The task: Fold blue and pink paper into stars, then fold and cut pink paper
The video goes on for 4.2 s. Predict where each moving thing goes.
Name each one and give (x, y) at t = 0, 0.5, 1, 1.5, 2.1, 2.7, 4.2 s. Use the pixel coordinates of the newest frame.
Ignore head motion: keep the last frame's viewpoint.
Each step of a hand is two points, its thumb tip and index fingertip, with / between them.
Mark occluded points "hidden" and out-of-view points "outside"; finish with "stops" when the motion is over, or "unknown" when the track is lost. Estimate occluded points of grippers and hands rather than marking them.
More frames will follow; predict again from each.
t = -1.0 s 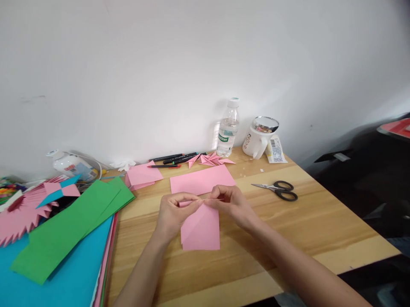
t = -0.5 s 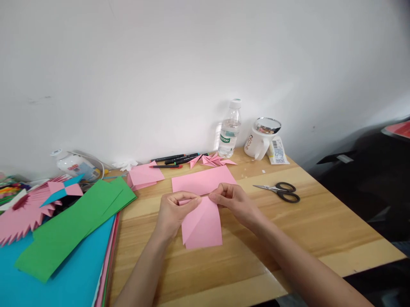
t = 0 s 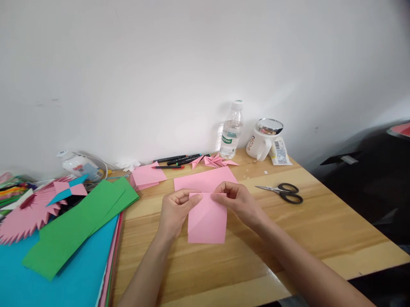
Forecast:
folded pink paper square: (208, 218) (210, 222) (213, 226) (214, 232) (196, 193) (203, 185) (196, 201)
left hand: (203, 198)/(200, 195) (206, 202)/(205, 200) (208, 202)/(209, 204) (208, 203)/(210, 210) (176, 185)/(178, 184) (165, 180)/(181, 171) (202, 199)/(198, 195)
right hand: (212, 197)/(217, 200) (211, 199)/(215, 204) (210, 199)/(216, 203) (210, 202)/(215, 206) (216, 185)/(215, 191) (215, 188)/(219, 191) (209, 203)/(206, 200)

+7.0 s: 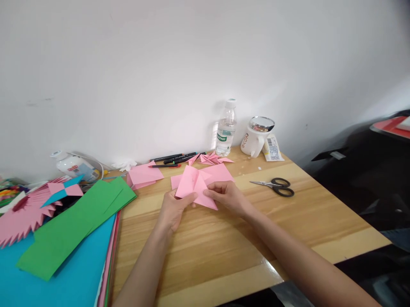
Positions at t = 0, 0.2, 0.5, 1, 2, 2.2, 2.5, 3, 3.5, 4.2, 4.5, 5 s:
left hand: (201, 195)/(196, 193) (202, 193)/(201, 197) (202, 192)/(203, 198) (200, 190)/(203, 201) (201, 186)/(205, 196) (204, 188)/(206, 192) (208, 191)/(208, 195) (205, 189)/(211, 202) (202, 185)/(213, 201) (208, 191)/(212, 200) (198, 184)/(211, 200) (210, 194)/(211, 202)
right hand: (203, 193)/(203, 198) (205, 190)/(205, 194) (205, 194)/(205, 192) (205, 195)/(206, 190) (207, 194)/(208, 189) (209, 195)/(209, 188) (211, 195)/(211, 190) stops

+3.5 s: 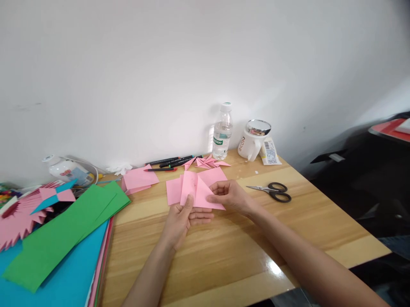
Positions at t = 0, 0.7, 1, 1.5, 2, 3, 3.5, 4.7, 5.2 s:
folded pink paper square: (197, 191) (197, 190) (197, 191) (197, 191) (190, 190) stops
left hand: (195, 192)/(207, 208) (202, 199)/(207, 207) (192, 191)/(206, 207) (204, 202)/(205, 209) (195, 198)/(198, 207) (195, 196)/(196, 206) stops
right hand: (207, 201)/(208, 197) (207, 203)/(208, 198) (207, 200)/(207, 197) (207, 202)/(207, 198) (209, 206)/(208, 202) (208, 203)/(208, 203) (208, 204)/(208, 203) (208, 205)/(213, 206) (207, 205)/(214, 206)

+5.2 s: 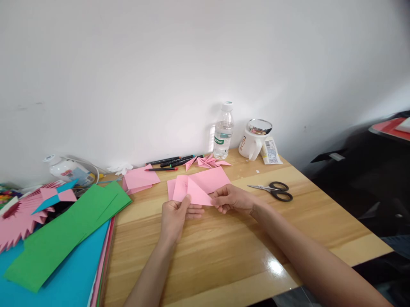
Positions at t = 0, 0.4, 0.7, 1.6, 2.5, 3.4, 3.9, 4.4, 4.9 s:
folded pink paper square: (190, 191) (190, 190) (188, 190) (198, 193) (198, 191) (204, 199) (206, 201) (203, 196) (203, 203)
left hand: (196, 194)/(197, 207) (195, 194)/(197, 206) (194, 194)/(194, 204) (202, 198)/(205, 211) (204, 198)/(207, 211) (214, 210)/(213, 221) (216, 212)/(214, 223) (211, 206)/(212, 217) (233, 246)/(232, 257)
right hand: (209, 204)/(216, 206) (211, 201)/(214, 205) (210, 203)/(214, 206) (208, 206)/(212, 206) (208, 206)/(215, 206) (212, 199)/(218, 200) (213, 188)/(219, 195) (210, 185)/(219, 198) (207, 194)/(217, 203)

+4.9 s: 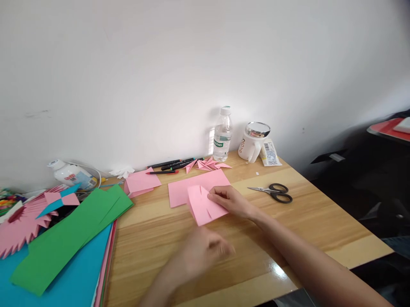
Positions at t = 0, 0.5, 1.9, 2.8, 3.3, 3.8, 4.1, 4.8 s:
folded pink paper square: (203, 206) (209, 243) (207, 232) (208, 239) (209, 242) (183, 211) (182, 195) (162, 176)
black-handled scissors: (271, 191) (271, 191) (271, 191) (271, 191) (271, 191) (270, 191) (270, 191) (213, 223)
left hand: (233, 247)/(233, 258) (192, 252)/(203, 233) (207, 249)/(217, 232) (195, 249)/(193, 225) (204, 243)/(202, 232) (183, 209)/(188, 207) (186, 200)/(186, 192) (173, 181)/(173, 180)
right hand: (207, 196)/(217, 205) (204, 226)/(205, 226) (245, 234)/(230, 228) (243, 232)/(231, 229) (224, 229)/(225, 230) (280, 191)/(266, 182) (281, 197)/(269, 191) (216, 242)/(198, 219)

